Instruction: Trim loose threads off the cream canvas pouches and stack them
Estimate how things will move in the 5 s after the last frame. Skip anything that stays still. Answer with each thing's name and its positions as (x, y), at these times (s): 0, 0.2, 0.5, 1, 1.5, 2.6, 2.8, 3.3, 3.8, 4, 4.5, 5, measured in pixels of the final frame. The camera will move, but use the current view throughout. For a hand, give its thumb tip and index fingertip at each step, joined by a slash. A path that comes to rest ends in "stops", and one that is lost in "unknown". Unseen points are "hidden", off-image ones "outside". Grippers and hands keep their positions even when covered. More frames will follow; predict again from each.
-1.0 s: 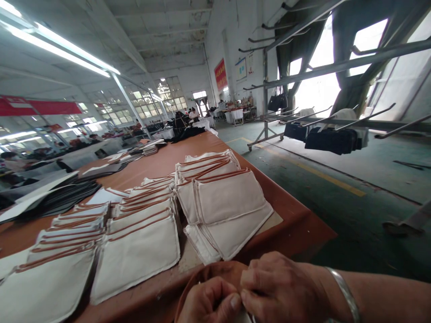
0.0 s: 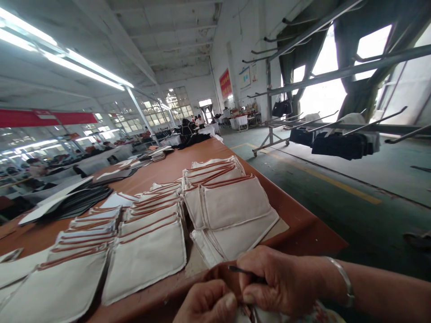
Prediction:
thread snips: (242, 272) (220, 267) (221, 194) (221, 145) (272, 171) (246, 192) (259, 185) (233, 216) (232, 255) (230, 259) (229, 254) (227, 253)
cream canvas pouch with brown trim: (244, 301) (211, 287) (199, 205) (189, 138) (217, 157) stops
cream canvas pouch with brown trim: (236, 202) (236, 202) (236, 202) (236, 202) (236, 199) (230, 225) (223, 234) (196, 272) (225, 301) (228, 304) (231, 299) (237, 299)
cream canvas pouch with brown trim: hidden hidden hidden hidden hidden (225, 197) (231, 207) (235, 206) stops
right hand: (254, 308)/(256, 304) (222, 300)/(221, 287) unknown

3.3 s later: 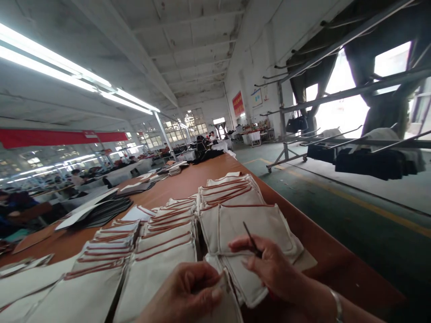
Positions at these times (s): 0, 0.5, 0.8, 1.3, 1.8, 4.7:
thread snips: (253, 242) (255, 290) (253, 295) (251, 288) (249, 287) (245, 301)
cream canvas pouch with brown trim: (219, 305) outside outside outside outside outside
left hand: (222, 294)/(219, 303) outside outside outside outside outside
right hand: (248, 257)/(238, 243) outside outside (254, 322)/(251, 322) outside outside/(224, 319)

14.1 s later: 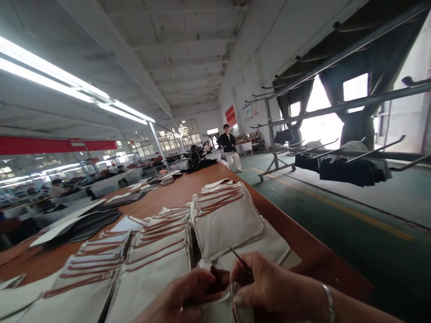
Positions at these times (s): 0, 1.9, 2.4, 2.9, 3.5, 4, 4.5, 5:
thread snips: (241, 261) hidden hidden (257, 268) (244, 255) (254, 239) (244, 275) (238, 281)
cream canvas pouch with brown trim: (221, 301) hidden hidden (258, 322) (253, 321) outside outside outside

